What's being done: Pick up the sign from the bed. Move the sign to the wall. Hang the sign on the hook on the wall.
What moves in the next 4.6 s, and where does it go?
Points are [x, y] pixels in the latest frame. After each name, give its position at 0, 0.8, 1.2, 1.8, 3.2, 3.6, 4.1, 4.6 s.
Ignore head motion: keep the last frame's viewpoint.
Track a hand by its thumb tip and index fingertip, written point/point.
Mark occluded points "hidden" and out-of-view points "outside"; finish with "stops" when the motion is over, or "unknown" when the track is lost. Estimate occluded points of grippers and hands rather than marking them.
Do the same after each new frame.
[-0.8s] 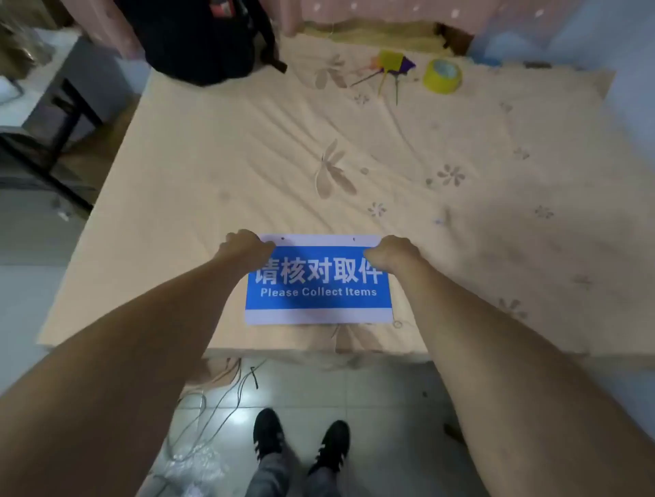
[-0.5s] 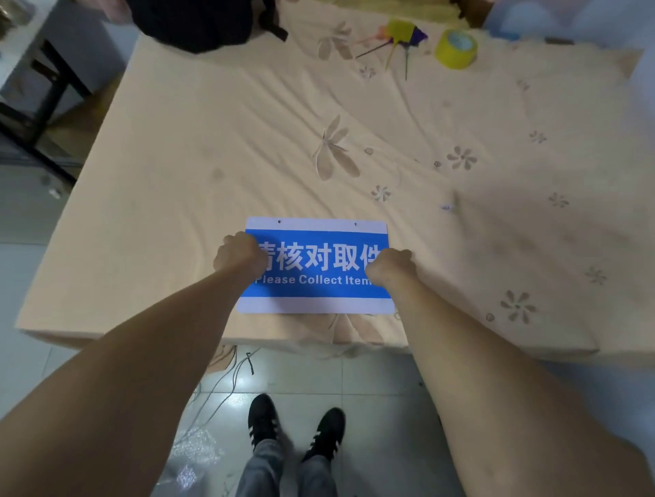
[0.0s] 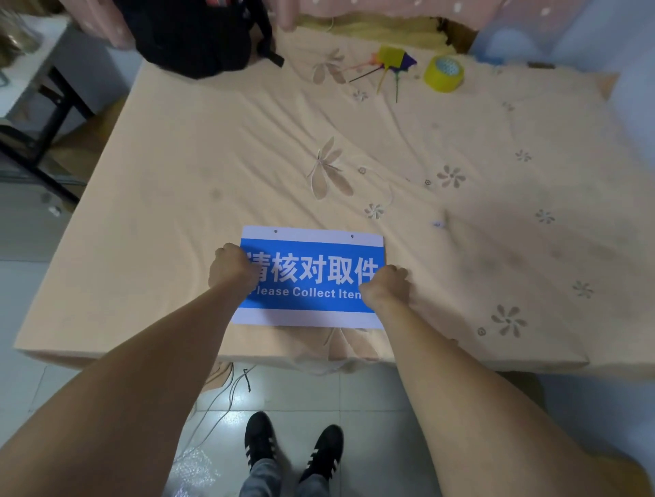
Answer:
blue and white sign: [310, 276] outside hidden hidden hidden hidden hidden hidden
left hand: [246, 264]/[237, 260] outside unknown
right hand: [368, 285]/[383, 276] outside unknown

